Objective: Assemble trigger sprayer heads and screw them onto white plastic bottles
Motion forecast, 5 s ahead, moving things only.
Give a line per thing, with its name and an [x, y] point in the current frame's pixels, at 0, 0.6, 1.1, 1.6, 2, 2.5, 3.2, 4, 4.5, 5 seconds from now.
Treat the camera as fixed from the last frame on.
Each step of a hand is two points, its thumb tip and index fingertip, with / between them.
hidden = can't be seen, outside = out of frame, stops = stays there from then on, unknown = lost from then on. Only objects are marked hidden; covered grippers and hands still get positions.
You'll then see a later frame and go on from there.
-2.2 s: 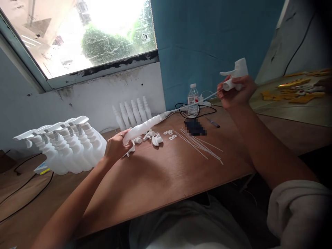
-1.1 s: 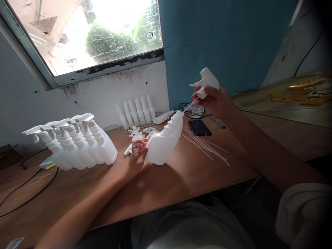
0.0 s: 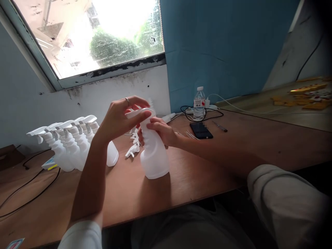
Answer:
white plastic bottle: [154, 154] [154, 155] [154, 156] [154, 157] [154, 157] [157, 158] [149, 160] [116, 142] stops
white trigger sprayer with dip tube: [143, 114] [143, 116] [143, 117] [142, 119] [142, 118] [146, 118] [137, 119] [101, 114] [101, 116] [101, 117]
left hand: [148, 110]/[146, 106] [148, 115]/[141, 115] [150, 115]/[141, 116] [137, 95]/[159, 110] [138, 95]/[159, 110] [105, 80]/[132, 94] [138, 121]/[135, 120] [108, 114]/[101, 118] [106, 117]/[98, 123] [102, 111]/[94, 114]
right hand: [147, 125]/[142, 127] [143, 126]/[143, 134] [144, 127]/[144, 135] [143, 128]/[142, 132] [141, 130]/[141, 132] [143, 137]/[144, 139] [138, 142]/[131, 139] [178, 80]/[172, 76] [178, 80]/[173, 78] [174, 83]/[172, 85]

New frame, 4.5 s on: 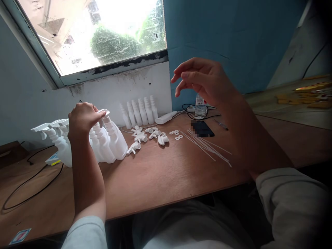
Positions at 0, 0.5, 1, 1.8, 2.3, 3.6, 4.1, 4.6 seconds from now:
thin white dip tube: hidden hidden hidden hidden hidden [185, 116] [179, 113] [170, 116]
small white ring gasket: [177, 138] [177, 138] [177, 138] [166, 142] hidden hidden hidden hidden
left hand: [108, 114]/[101, 120] [104, 108]/[96, 111] [162, 128]/[158, 125] [168, 147]/[167, 142] unknown
right hand: [180, 77]/[176, 75] [177, 79]/[175, 81] [179, 136]/[175, 137] [169, 141]/[166, 143] [170, 145]/[168, 146] [183, 113]/[187, 116] [179, 115]/[179, 118] [167, 133]/[167, 133]

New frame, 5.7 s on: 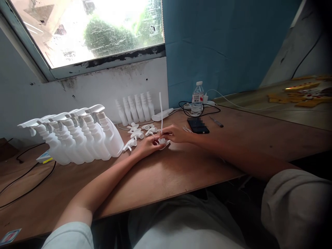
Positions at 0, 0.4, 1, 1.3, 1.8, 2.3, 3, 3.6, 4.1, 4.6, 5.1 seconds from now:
white plastic bottle: [162, 115] [162, 115] [164, 113] [163, 107] [148, 113] [152, 110] [149, 111] [163, 114] [171, 123] [175, 131] [170, 135]
white trigger sprayer head: [163, 141] [163, 143] [194, 114] [210, 108] [225, 108] [220, 110] [225, 108] [209, 116] [207, 118] [195, 98] [166, 99]
thin white dip tube: [161, 116] [165, 111] [185, 82] [190, 88] [190, 105] [187, 106] [188, 106] [189, 114] hidden hidden hidden
left hand: [166, 145]/[164, 144] [159, 137]/[161, 133] [161, 121]/[161, 116] [150, 116]/[150, 110] [133, 116]/[135, 112] [137, 114]/[138, 110] [134, 115]/[136, 112] [145, 117]/[146, 112] [157, 120]/[153, 119] [161, 141]/[166, 137] [161, 146]/[168, 138]
right hand: [161, 137]/[163, 140] [162, 135]/[162, 138] [185, 100]/[189, 107] [199, 100]/[196, 95] [209, 103]/[203, 103] [205, 105]/[199, 106] [209, 103]/[203, 104] [192, 107]/[188, 109] [187, 108]/[182, 114] [162, 110]/[172, 113] [136, 100]/[143, 98]

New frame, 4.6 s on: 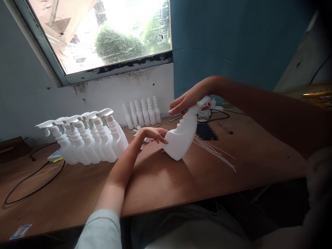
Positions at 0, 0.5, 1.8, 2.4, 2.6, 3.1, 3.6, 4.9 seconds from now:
white plastic bottle: [182, 136] [177, 140] [175, 134] [162, 139] stops
white trigger sprayer head: [204, 104] [174, 104] [168, 99] [154, 104] [154, 105] [155, 106] stops
left hand: [167, 145]/[172, 141] [167, 150]/[175, 143] [167, 148]/[169, 143] [148, 98]/[150, 98] [158, 108]/[155, 107] stops
right hand: [170, 115]/[179, 118] [144, 104]/[150, 103] [169, 104]/[174, 104] [157, 110]/[156, 107] [157, 110]/[154, 109] [154, 113]/[151, 111] [153, 114]/[151, 117] [155, 115]/[154, 120]

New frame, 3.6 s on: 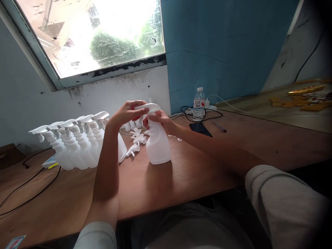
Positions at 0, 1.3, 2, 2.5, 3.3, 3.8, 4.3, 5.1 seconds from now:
white plastic bottle: [158, 143] [158, 142] [161, 144] [162, 146] [75, 172] [52, 169] stops
white trigger sprayer head: [150, 109] [152, 109] [152, 109] [150, 111] [38, 144] [16, 144] [20, 143] [20, 143]
small white ring gasket: [179, 139] [179, 139] [179, 139] [179, 139] [179, 139] [179, 139] [179, 139] [171, 145]
left hand: [151, 111]/[150, 111] [153, 111]/[152, 110] [128, 91]/[129, 92] [154, 143]/[150, 145] [77, 183]/[66, 186] [60, 175]/[45, 183] unknown
right hand: [149, 116]/[146, 118] [150, 117]/[150, 122] [150, 124]/[149, 125] [147, 124]/[140, 122] [178, 168]/[168, 155] [184, 178]/[173, 167] [191, 181]/[179, 168] unknown

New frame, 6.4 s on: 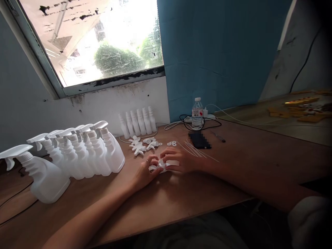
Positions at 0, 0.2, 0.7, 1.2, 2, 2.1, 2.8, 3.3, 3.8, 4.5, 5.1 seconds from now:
thin white dip tube: hidden hidden hidden hidden [175, 132] [175, 131] [180, 132] [178, 133] [171, 133] [162, 137] [158, 142]
left hand: [161, 170]/[160, 160] [161, 170]/[162, 165] [164, 171]/[163, 167] [162, 171]/[162, 165] [163, 172]/[161, 161] [163, 172]/[162, 161] [163, 172]/[162, 160] [163, 172]/[162, 160] [162, 172]/[162, 160] [164, 172]/[165, 162] [161, 172]/[163, 163]
right hand: [167, 168]/[165, 166] [167, 168]/[165, 168] [167, 167]/[163, 169] [187, 149]/[198, 150] [174, 136]/[177, 138] [173, 139]/[173, 141] [174, 142]/[171, 143] [169, 147]/[167, 146] [162, 159]/[162, 162] [163, 160]/[166, 166] [161, 160]/[167, 165]

